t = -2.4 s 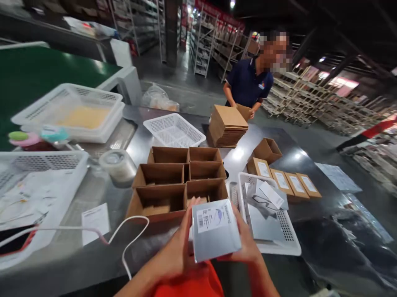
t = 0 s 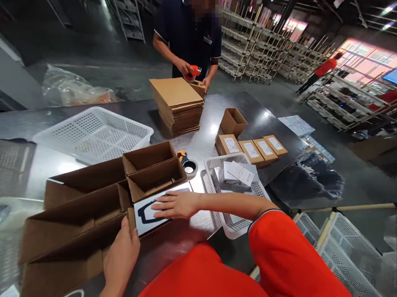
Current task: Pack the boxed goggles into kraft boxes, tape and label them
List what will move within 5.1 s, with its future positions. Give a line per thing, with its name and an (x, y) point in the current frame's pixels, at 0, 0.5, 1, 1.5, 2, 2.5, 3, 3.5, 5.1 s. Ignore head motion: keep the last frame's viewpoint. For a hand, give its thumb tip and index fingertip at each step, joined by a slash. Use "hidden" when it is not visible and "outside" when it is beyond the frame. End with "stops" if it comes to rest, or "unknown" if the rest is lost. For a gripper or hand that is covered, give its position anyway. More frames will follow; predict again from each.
boxed goggles: (230, 179) (230, 179) (230, 179) (230, 179) (230, 179) (230, 179) (230, 179) (230, 179) (186, 223)
bunch of white shipping labels: (239, 173) (239, 173) (239, 173) (241, 173) (144, 243) (143, 253) (140, 261) (138, 261) hidden
left hand: (134, 227)/(125, 218) (135, 227)/(127, 217) (136, 224)/(127, 218) (144, 234)/(140, 223) (122, 235)/(147, 226) (120, 237)/(157, 227) (110, 251)/(145, 238) (128, 243)/(145, 232) unknown
right hand: (170, 217)/(156, 216) (169, 208)/(161, 218) (183, 188)/(179, 190) (242, 182)/(232, 181) (150, 295)/(134, 273) (148, 236)/(148, 244) (140, 227)/(139, 233) (137, 261)/(146, 261) (194, 235)/(200, 186)

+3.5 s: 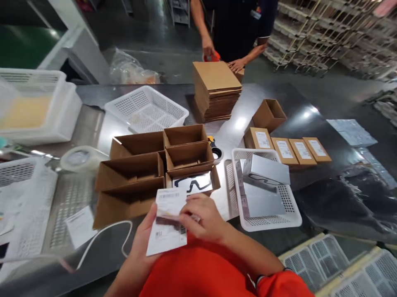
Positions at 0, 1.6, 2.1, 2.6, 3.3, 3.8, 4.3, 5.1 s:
boxed goggles: (267, 172) (224, 198) (204, 221) (180, 223) (129, 175) (118, 193) (124, 191) (127, 192)
bunch of white shipping labels: (168, 221) hidden (105, 209) stops
right hand: (175, 219)/(180, 222) (223, 215)/(239, 171) (204, 243)/(208, 184) (179, 259)/(188, 185) (114, 187)/(147, 137) (134, 205)/(108, 185) (112, 213)/(103, 192) (120, 214)/(111, 197)

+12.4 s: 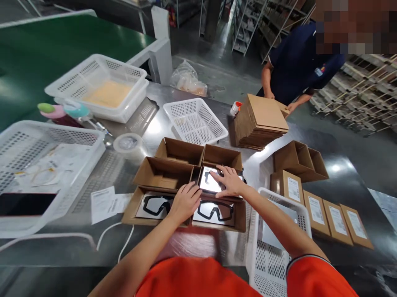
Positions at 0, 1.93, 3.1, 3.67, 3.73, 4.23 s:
boxed goggles: (274, 235) (279, 246) (287, 249) (301, 296) outside (245, 288)
right hand: (215, 194)/(211, 172) (265, 252)/(270, 234) (283, 260)/(300, 239) outside/(319, 254) outside/(319, 256) (254, 252)/(241, 223)

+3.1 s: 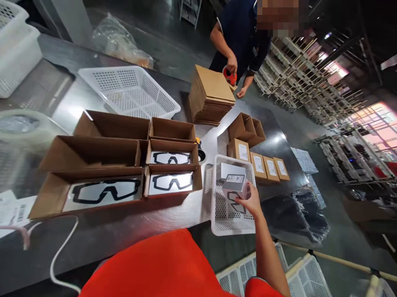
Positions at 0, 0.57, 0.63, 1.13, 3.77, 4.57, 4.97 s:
boxed goggles: (235, 188) (225, 193) (224, 194) (182, 192) (106, 142) (113, 147) (114, 150)
right hand: (235, 198)/(246, 181) (229, 209)/(247, 174) (228, 211)/(245, 174) (198, 184)/(190, 172) (100, 159)/(97, 139) (105, 159)/(99, 142) (126, 160)/(99, 145)

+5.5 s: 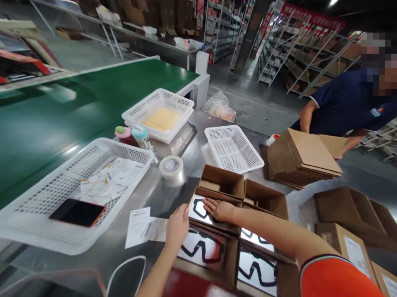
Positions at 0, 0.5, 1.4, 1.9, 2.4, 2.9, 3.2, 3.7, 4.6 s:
boxed goggles: outside outside outside outside outside (302, 272) (287, 222) (222, 172) (218, 180)
left hand: (185, 208)/(189, 208) (187, 211)/(185, 204) (209, 271)/(209, 250) outside outside (253, 279)/(243, 240) (198, 193)/(191, 189) (198, 182)/(199, 182) (198, 182)/(200, 187)
right hand: (211, 211)/(202, 207) (224, 231)/(220, 222) outside/(352, 289) outside outside unknown

